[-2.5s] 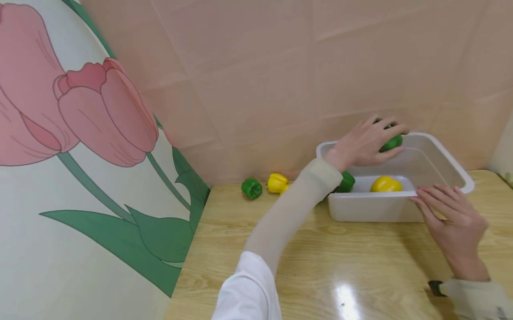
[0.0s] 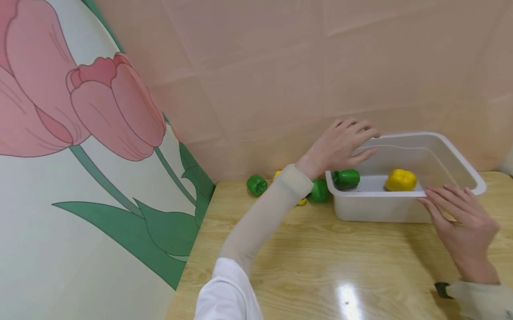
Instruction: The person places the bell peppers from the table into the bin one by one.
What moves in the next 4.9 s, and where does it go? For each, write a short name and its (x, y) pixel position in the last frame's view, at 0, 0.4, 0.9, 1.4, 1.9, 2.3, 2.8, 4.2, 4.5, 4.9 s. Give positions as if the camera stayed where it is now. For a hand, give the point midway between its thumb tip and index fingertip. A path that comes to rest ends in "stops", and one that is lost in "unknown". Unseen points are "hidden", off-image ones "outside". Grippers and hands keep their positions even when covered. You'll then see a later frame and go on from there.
left hand: (389, 143) (376, 146) (363, 150) (352, 152) (339, 155) (334, 160) (330, 164) (326, 173) (324, 176) (323, 179)

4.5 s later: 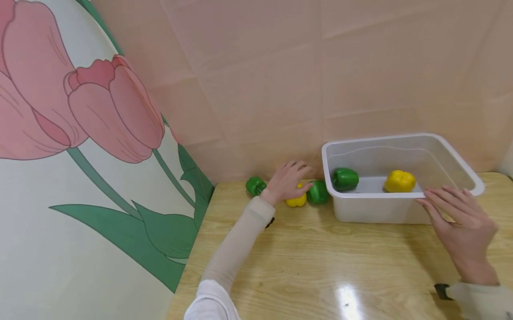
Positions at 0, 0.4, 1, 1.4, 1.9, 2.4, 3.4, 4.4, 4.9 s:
left hand: (323, 177) (322, 180) (321, 183) (319, 186) (319, 190) (316, 195) (315, 204) (314, 201) (313, 198)

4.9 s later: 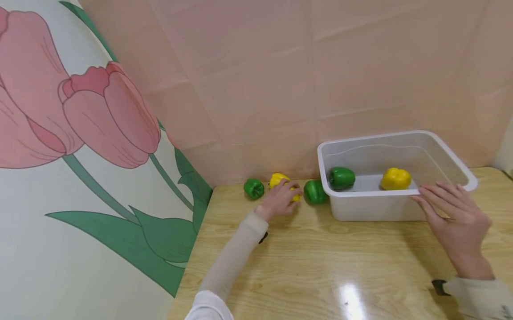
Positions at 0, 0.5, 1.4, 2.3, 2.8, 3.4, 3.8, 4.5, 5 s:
yellow bell pepper: (293, 195) (293, 192) (295, 187) (295, 183) (296, 181) (298, 176) (300, 172) (305, 166) (310, 162)
left hand: (310, 198) (309, 196) (314, 193) (316, 188) (317, 188) (319, 183) (322, 180) (327, 174) (332, 171)

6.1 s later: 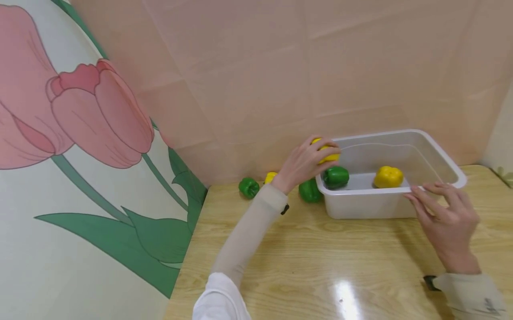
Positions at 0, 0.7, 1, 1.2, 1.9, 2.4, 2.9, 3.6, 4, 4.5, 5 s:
yellow bell pepper: (326, 150) (337, 142) (345, 139) (349, 138) (364, 143) (369, 146) (370, 147) (367, 179) stops
left hand: (350, 158) (362, 151) (370, 148) (374, 148) (389, 152) (394, 156) (395, 157) (395, 151) (376, 151) (360, 151) (350, 153)

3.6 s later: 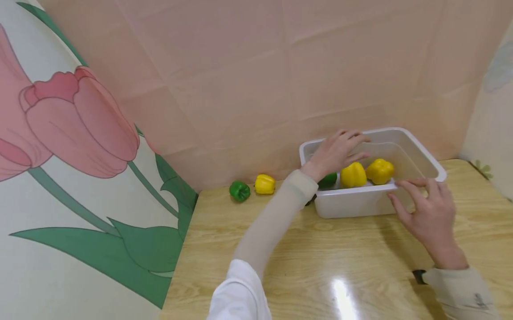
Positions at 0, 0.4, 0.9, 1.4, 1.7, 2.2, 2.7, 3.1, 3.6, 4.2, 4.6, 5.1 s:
left hand: (379, 149) (361, 149) (346, 150) (336, 151) (331, 153) (324, 153) (320, 156) (318, 158) (314, 161) (308, 162) (308, 164) (309, 168)

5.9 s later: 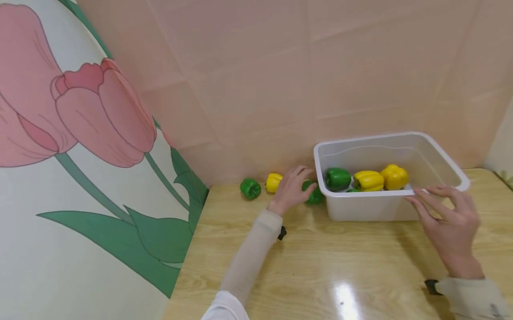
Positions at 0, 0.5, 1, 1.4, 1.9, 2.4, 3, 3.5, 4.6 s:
left hand: (325, 178) (327, 182) (328, 187) (329, 189) (331, 190) (330, 190) (328, 190) (328, 190) (324, 193)

